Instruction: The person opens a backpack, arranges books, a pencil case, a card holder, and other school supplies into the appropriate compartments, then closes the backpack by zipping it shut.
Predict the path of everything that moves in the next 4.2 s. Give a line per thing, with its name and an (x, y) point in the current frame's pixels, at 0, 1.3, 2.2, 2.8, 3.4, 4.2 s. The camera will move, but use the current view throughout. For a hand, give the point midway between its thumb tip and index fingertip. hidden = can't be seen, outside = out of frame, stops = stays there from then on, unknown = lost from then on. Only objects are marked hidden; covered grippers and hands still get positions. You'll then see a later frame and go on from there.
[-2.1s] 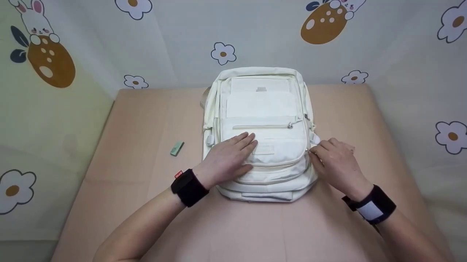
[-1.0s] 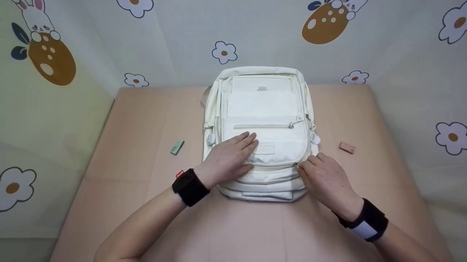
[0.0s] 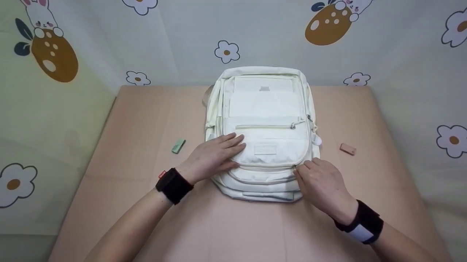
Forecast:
right hand: (297, 175) (295, 160) (294, 163) (294, 163) (294, 163) (273, 167)

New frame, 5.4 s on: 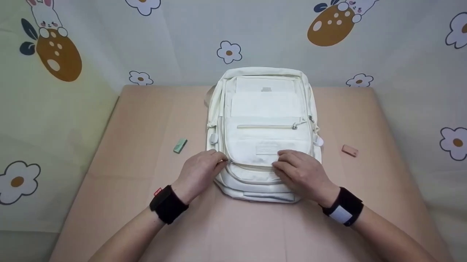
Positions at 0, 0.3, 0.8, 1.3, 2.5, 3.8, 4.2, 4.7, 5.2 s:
left hand: (224, 165) (224, 166) (222, 164) (217, 145) (216, 135) (226, 152) (224, 155) (225, 155) (235, 144)
right hand: (272, 168) (256, 167) (254, 166) (256, 167) (249, 162) (248, 169) (287, 162) (303, 158) (307, 136)

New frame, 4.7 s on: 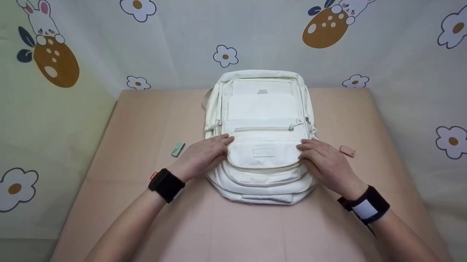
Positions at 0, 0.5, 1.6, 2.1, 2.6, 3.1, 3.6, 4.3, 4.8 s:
pink eraser: (347, 151) (347, 151) hidden hidden hidden (287, 138) (277, 133) stops
left hand: (222, 158) (233, 147) (234, 121) (235, 116) (232, 117) (232, 118) (230, 119) (232, 119) (231, 126)
right hand: (300, 159) (304, 138) (340, 144) (341, 151) (340, 149) (285, 140) (275, 137) (299, 115) (292, 117)

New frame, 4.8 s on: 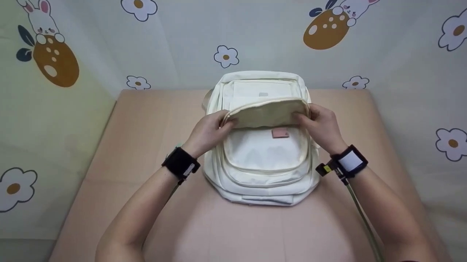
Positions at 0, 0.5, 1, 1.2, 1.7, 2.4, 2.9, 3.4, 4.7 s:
green eraser: hidden hidden (178, 148) (178, 149) (196, 146) (259, 135) (262, 135) (260, 135) hidden
left hand: (231, 126) (195, 133) (173, 151) (172, 155) (192, 152) (253, 140) (253, 142) (229, 116) (228, 134)
right hand: (292, 118) (294, 118) (294, 118) (293, 117) (292, 116) (291, 115) (291, 116) (293, 118) (301, 136)

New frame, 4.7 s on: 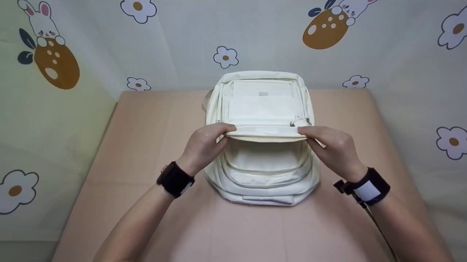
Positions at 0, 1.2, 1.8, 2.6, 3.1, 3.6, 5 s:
left hand: (228, 135) (230, 165) (231, 167) (231, 167) (218, 127) (218, 128) (216, 146)
right hand: (300, 136) (299, 162) (294, 166) (256, 171) (254, 170) (254, 170) (245, 170)

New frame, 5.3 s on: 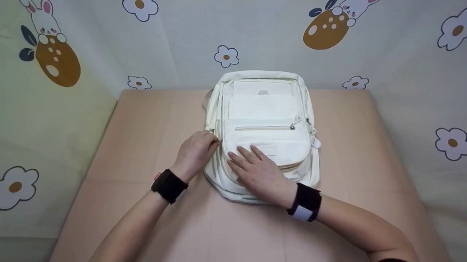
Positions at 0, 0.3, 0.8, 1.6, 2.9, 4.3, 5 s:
left hand: (216, 145) (216, 146) (218, 155) (217, 156) (226, 172) (241, 175) (241, 176)
right hand: (230, 172) (233, 169) (234, 169) (274, 170) (294, 163) (301, 160) (303, 154)

